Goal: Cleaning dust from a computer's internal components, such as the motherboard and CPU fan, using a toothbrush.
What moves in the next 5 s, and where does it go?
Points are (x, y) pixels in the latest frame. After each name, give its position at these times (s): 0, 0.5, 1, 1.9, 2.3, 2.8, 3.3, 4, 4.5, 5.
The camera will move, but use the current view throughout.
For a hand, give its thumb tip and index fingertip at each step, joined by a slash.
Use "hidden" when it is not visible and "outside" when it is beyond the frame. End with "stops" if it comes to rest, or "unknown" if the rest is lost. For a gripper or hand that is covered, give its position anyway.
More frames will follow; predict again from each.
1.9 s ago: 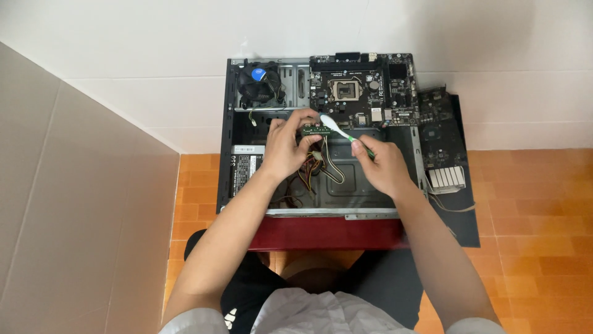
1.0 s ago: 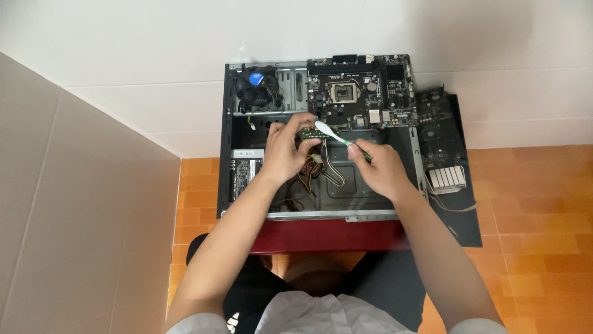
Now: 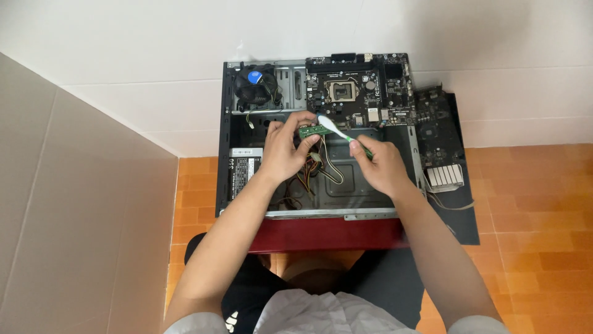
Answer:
white and green toothbrush: (347, 137) (350, 134) (355, 131) (351, 135) (358, 131) (351, 139) (346, 142) (336, 146) (334, 152) (338, 147)
small green circuit board with wires: (315, 130) (314, 125) (317, 140) (327, 152) (327, 151) (321, 149) (322, 146) (304, 121) stops
left hand: (319, 138)/(314, 119) (309, 132)/(315, 115) (314, 141)/(324, 133) (319, 153)/(337, 141) (324, 142)/(335, 137) (326, 151)/(323, 145) (325, 149)/(330, 138) (309, 128)/(312, 110) (299, 122)/(310, 111) (299, 121)/(309, 112)
right hand: (350, 145)/(360, 163) (355, 141)/(361, 160) (347, 150)/(361, 157) (340, 166)/(354, 160) (341, 161)/(358, 157) (339, 160)/(358, 161) (337, 160)/(355, 162) (342, 154)/(356, 169) stops

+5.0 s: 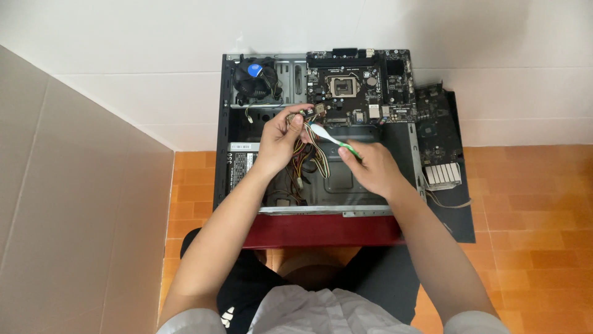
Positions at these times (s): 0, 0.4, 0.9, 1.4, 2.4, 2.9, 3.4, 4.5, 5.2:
white and green toothbrush: (338, 143) (333, 149) (346, 135) (350, 130) (346, 137) (346, 137) (344, 138) (346, 137) (349, 133)
small green circuit board with wires: (307, 114) (309, 116) (310, 121) (313, 126) stops
left hand: (299, 116)/(309, 106) (306, 120)/(316, 107) (313, 124)/(322, 110) (316, 131)/(324, 115) (315, 131)/(323, 116) (312, 130)/(320, 115) stops
right hand: (342, 152)/(359, 167) (339, 153)/(361, 171) (349, 144)/(363, 162) (353, 139)/(365, 160) (348, 146)/(362, 164) (348, 144)/(360, 164) (348, 145)/(361, 165) (349, 144)/(364, 164) (352, 141)/(368, 163)

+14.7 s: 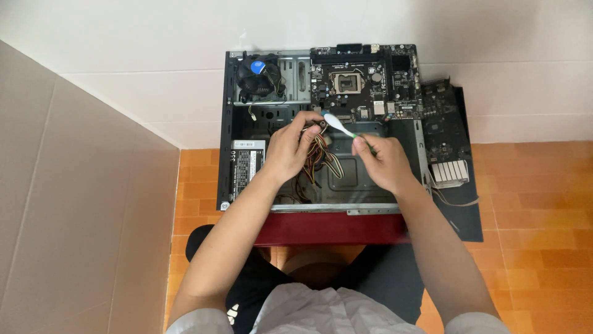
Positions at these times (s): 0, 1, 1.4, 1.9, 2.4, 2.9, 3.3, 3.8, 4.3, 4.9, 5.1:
left hand: (315, 128)/(320, 120) (316, 129)/(320, 119) (316, 129)/(319, 120) (316, 129)/(320, 120) (312, 126)/(313, 113) stops

